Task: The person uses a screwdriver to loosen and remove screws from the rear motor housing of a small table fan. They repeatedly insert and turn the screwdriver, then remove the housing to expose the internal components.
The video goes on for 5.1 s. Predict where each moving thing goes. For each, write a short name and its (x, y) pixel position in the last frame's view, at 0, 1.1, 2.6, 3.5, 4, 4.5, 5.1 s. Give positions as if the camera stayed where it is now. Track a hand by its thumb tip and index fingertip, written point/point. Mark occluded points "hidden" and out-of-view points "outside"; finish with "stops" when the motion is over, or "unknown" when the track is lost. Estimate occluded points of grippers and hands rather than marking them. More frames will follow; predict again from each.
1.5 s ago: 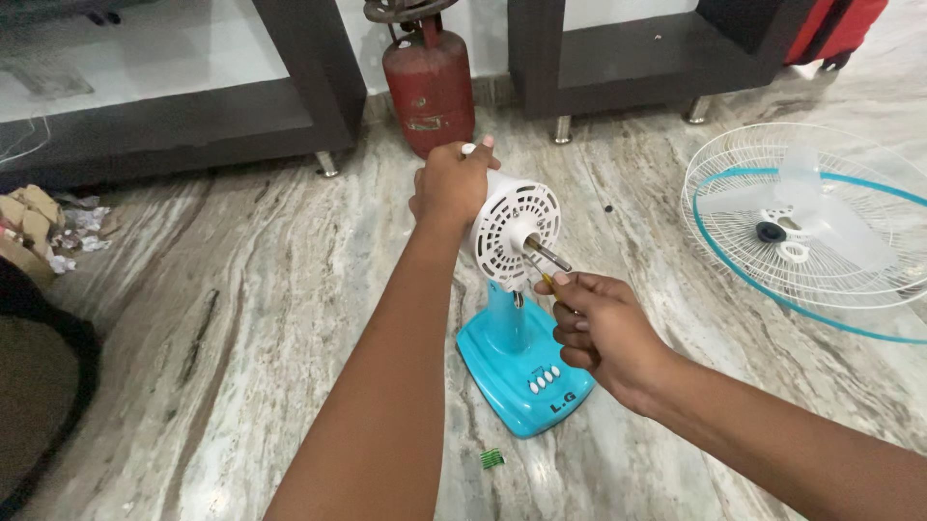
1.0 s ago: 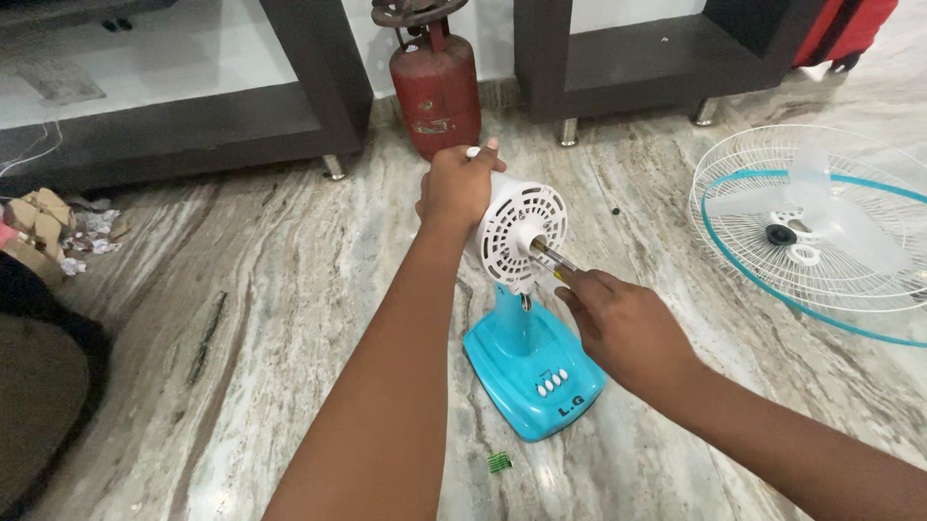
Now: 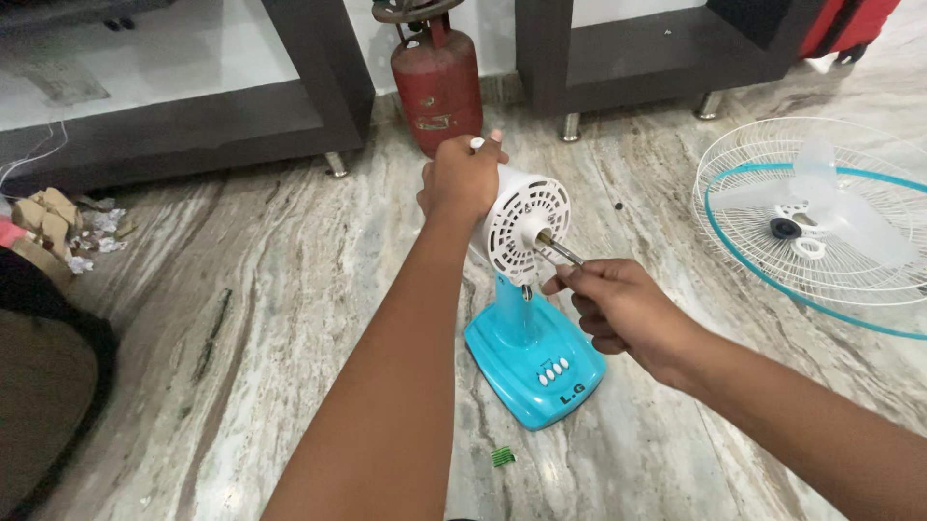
turquoise table fan with white motor housing: (519, 297) (519, 299) (532, 290) (500, 263) (522, 290) (628, 308) (624, 311)
yellow-handled screwdriver: (562, 269) (494, 254) (558, 357) (569, 350) (564, 376) (578, 270) (562, 281)
left hand: (496, 136)/(501, 161) (496, 142)/(495, 162) (527, 315)/(512, 172) (453, 267)/(408, 150) (462, 305)/(397, 256) (539, 340)/(482, 306) (549, 350)/(498, 301)
right hand: (570, 276)/(553, 298) (531, 252)/(530, 248) (564, 359)/(562, 335) (571, 361)/(561, 337) (563, 394)/(562, 388) (558, 272)/(559, 269) (546, 284)/(547, 280)

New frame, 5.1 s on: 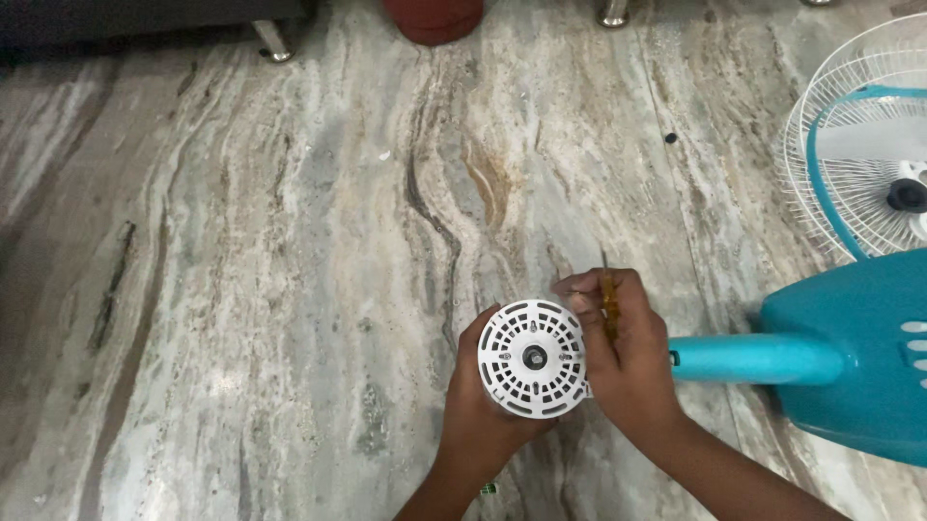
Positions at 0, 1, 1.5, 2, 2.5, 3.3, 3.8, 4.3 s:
turquoise table fan with white motor housing: (702, 359) (715, 363) (717, 364) (712, 361) (717, 364) (718, 354) (727, 356) (744, 352)
yellow-handled screwdriver: (608, 300) (621, 397) (599, 403) (557, 410) (572, 404) (599, 369) (625, 379) (595, 391)
small metal screw: (575, 294) hidden hidden hidden hidden (559, 374) (507, 337) (488, 319)
left hand: (573, 406)/(500, 310) (565, 437)/(518, 321) (560, 434)/(522, 321) (558, 426)/(524, 317) (567, 431)/(524, 317) (559, 401)/(545, 370) (508, 350)/(507, 338) (486, 325)/(489, 319)
right hand: (581, 300)/(583, 292) (607, 412)/(609, 389) (591, 416)/(591, 393) (603, 441)/(572, 393) (585, 415)/(565, 389) (571, 387)/(567, 380) (618, 407)/(616, 371) (607, 410)/(587, 386)

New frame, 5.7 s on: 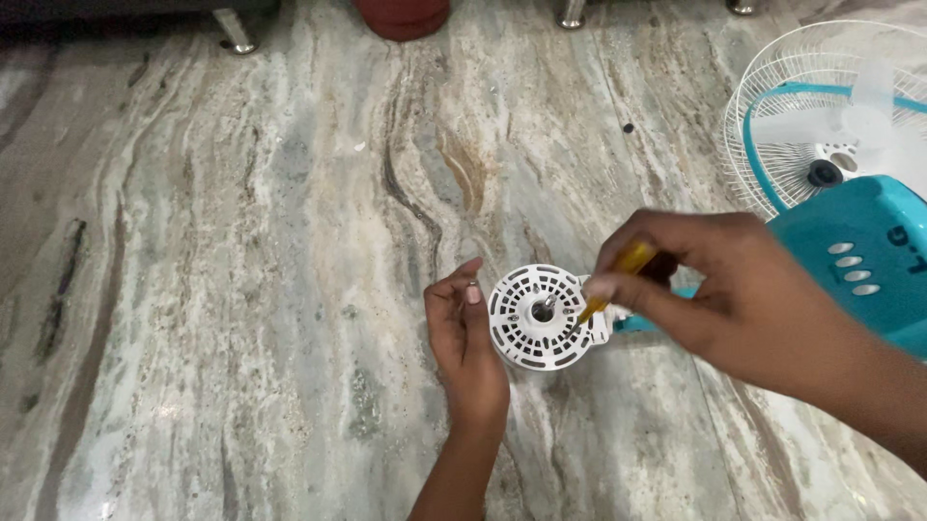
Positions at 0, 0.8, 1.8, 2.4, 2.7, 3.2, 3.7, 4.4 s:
turquoise table fan with white motor housing: (687, 294) (714, 310) (685, 315) (681, 315) (684, 313) (682, 311) (692, 313) (672, 317)
yellow-handled screwdriver: (608, 287) (598, 317) (560, 368) (569, 357) (569, 357) (569, 336) (589, 331) (582, 316)
small metal screw: (472, 284) hidden hidden hidden hidden hidden (546, 346) (546, 345)
left hand: (474, 285)/(478, 275) (535, 326)/(507, 269) (563, 389)/(494, 253) stops
right hand: (601, 294)/(604, 286) (571, 328)/(555, 311) (571, 379)/(546, 346) (566, 363)/(549, 342) (561, 371)/(553, 347) (549, 353)/(555, 340) (570, 359)/(568, 329) (604, 322)/(583, 285)

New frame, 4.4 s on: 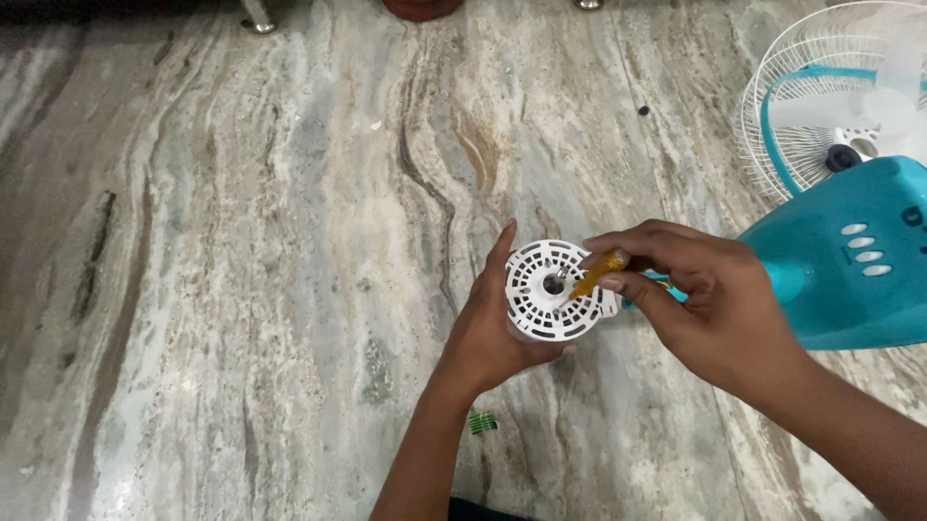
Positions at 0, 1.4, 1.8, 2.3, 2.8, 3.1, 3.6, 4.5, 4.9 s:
turquoise table fan with white motor housing: (681, 287) (661, 295) (644, 287) stops
yellow-handled screwdriver: (591, 279) (577, 284) (583, 271) (584, 272) (579, 270) (578, 272) (578, 273) (566, 273) (559, 275)
left hand: (568, 352)/(506, 221) (581, 359)/(511, 221) (577, 304)/(558, 277) (572, 294)/(565, 274) (574, 296)/(563, 278) (575, 298)/(562, 278) (574, 299)/(562, 279) (568, 306)/(563, 276) (578, 298)/(558, 276)
right hand: (612, 285)/(593, 249) (590, 291)/(578, 266) (581, 292)/(584, 271) (580, 288)/(579, 266) (579, 289)/(578, 265) (579, 289)/(577, 263) (577, 291)/(574, 266) (575, 285)/(558, 267) (566, 295)/(570, 274)

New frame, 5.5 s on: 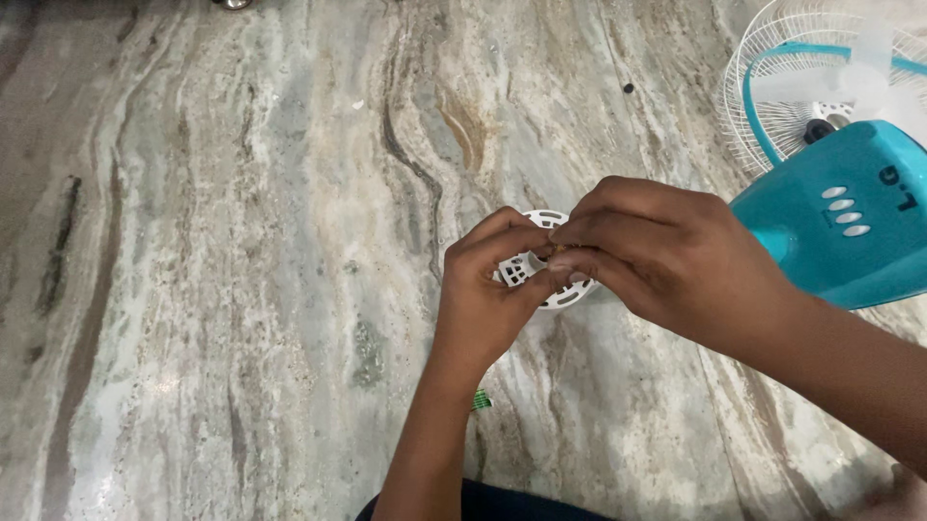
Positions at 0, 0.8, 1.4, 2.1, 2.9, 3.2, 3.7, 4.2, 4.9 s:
turquoise table fan with white motor housing: (760, 243) (760, 243) (760, 243) (760, 243) (760, 243) (760, 243) (704, 247) (704, 245) (709, 253)
yellow-handled screwdriver: (556, 246) (560, 247) (558, 246) (561, 246) (568, 244) (516, 207) (467, 226) (476, 230) (476, 230)
left hand: (565, 271)/(562, 239) (560, 269)/(561, 237) (566, 263)/(561, 235) (568, 267)/(563, 233) (574, 264)/(565, 236) (538, 225)/(525, 199) (501, 233)/(492, 220) (508, 235)/(507, 223) (507, 236)/(509, 228)
right hand: (565, 270)/(571, 249) (570, 270)/(573, 244) (575, 267)/(574, 239) (572, 270)/(577, 242) (571, 266)/(565, 232) (581, 267)/(597, 253) (566, 296)/(564, 277) (557, 296)/(561, 284) (558, 292)/(569, 281)

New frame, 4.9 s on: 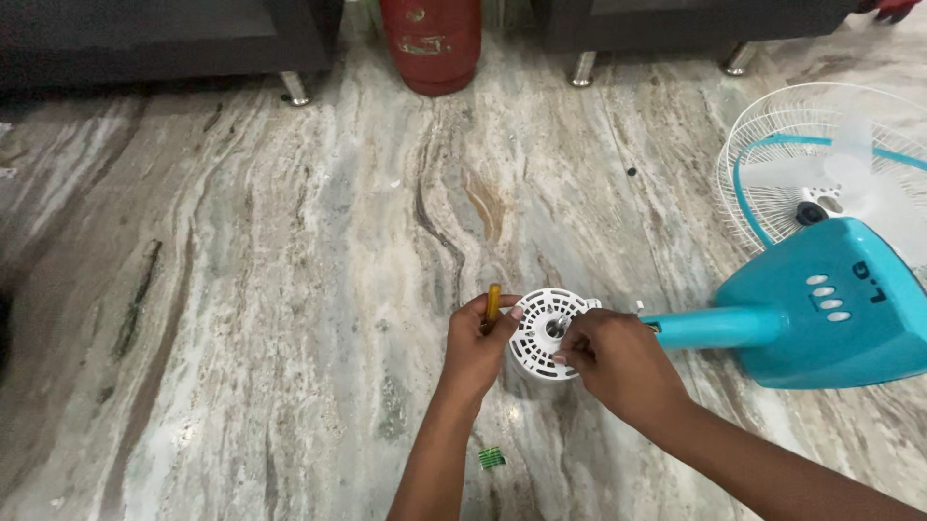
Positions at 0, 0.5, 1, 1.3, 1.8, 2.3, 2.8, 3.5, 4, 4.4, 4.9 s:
turquoise table fan with white motor housing: (684, 329) (727, 311) (637, 348) (652, 334) (657, 321) (650, 317) (651, 315) (643, 324) (654, 322) (635, 330) (641, 330)
yellow-handled screwdriver: (492, 305) (519, 313) (562, 300) (591, 288) (590, 321) (584, 318) (585, 315) (577, 324) (565, 325) (573, 323) (579, 326)
left hand: (519, 311)/(521, 305) (547, 324)/(529, 269) (580, 376)/(521, 255) (570, 391)/(526, 263) (571, 382)/(532, 262) stops
right hand: (564, 361)/(573, 352) (562, 322)/(549, 282) (572, 311)/(570, 293) (598, 296)/(594, 273) (609, 329)/(586, 297) (604, 323)/(579, 292) (602, 324)/(582, 291) (593, 331)/(578, 309) (577, 341)/(561, 315) (586, 336)/(568, 312) (593, 341)/(579, 316)

